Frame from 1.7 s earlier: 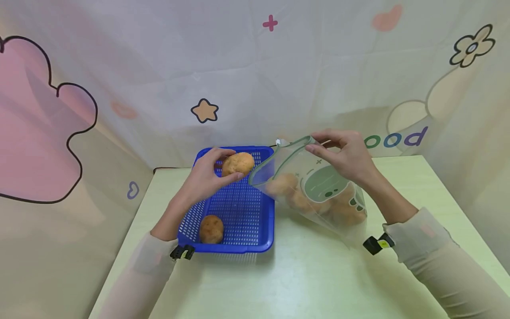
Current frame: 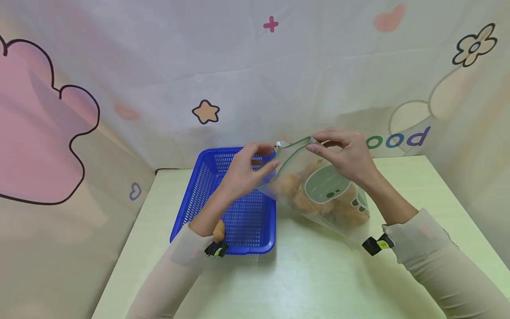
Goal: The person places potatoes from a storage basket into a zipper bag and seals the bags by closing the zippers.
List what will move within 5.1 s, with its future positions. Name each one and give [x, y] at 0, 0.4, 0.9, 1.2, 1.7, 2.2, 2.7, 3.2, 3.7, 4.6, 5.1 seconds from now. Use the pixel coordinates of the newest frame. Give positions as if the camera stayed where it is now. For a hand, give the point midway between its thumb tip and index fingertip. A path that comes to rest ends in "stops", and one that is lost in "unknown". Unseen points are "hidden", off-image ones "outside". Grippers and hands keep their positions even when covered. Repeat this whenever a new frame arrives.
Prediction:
round yellow-brown potato: [217, 230] [217, 230] [217, 230] [214, 230] [221, 213] [253, 165] [274, 162] [289, 166] [285, 171] hidden hidden
translucent zipper bag of potatoes: [320, 189] [320, 189] [320, 189] [320, 189] [320, 189] [319, 189] [320, 189] [323, 190] [322, 190] [317, 174] [316, 177]
left hand: [276, 156] [243, 181] [228, 209] [228, 219] [231, 206] [259, 160] [280, 156] [295, 162] [286, 162] [280, 151] [297, 142]
right hand: [309, 146] [311, 147] [310, 147] [310, 147] [310, 147] [308, 146] [308, 147] [310, 146] [312, 146] [349, 121] [363, 124]

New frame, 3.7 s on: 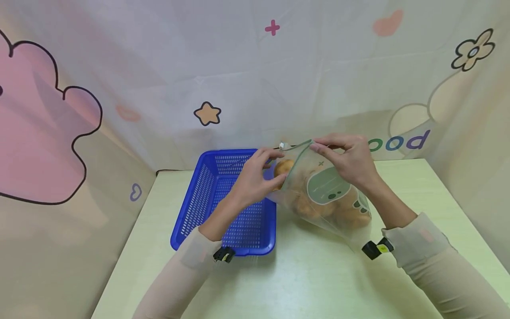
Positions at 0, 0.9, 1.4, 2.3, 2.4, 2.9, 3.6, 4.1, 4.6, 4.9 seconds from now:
translucent zipper bag of potatoes: [322, 191] [317, 176] [316, 179] [316, 184] [318, 184] [343, 175] [342, 179] [343, 183] [344, 196] [340, 190]
left hand: [286, 164] [280, 153] [298, 144] [283, 127] [286, 126] [291, 135] [302, 152] [296, 151] [288, 154] [285, 154]
right hand: [312, 148] [349, 123] [363, 126] [346, 164] [354, 163] [409, 136] [307, 150] [349, 150] [404, 151] [414, 154]

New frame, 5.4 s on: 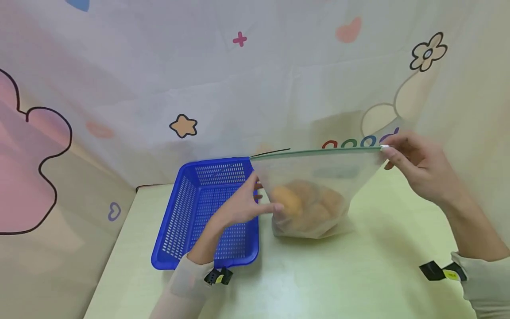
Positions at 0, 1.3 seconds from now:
translucent zipper bag of potatoes: [312, 192] [335, 209]
left hand: [278, 182] [300, 194]
right hand: [374, 152] [353, 206]

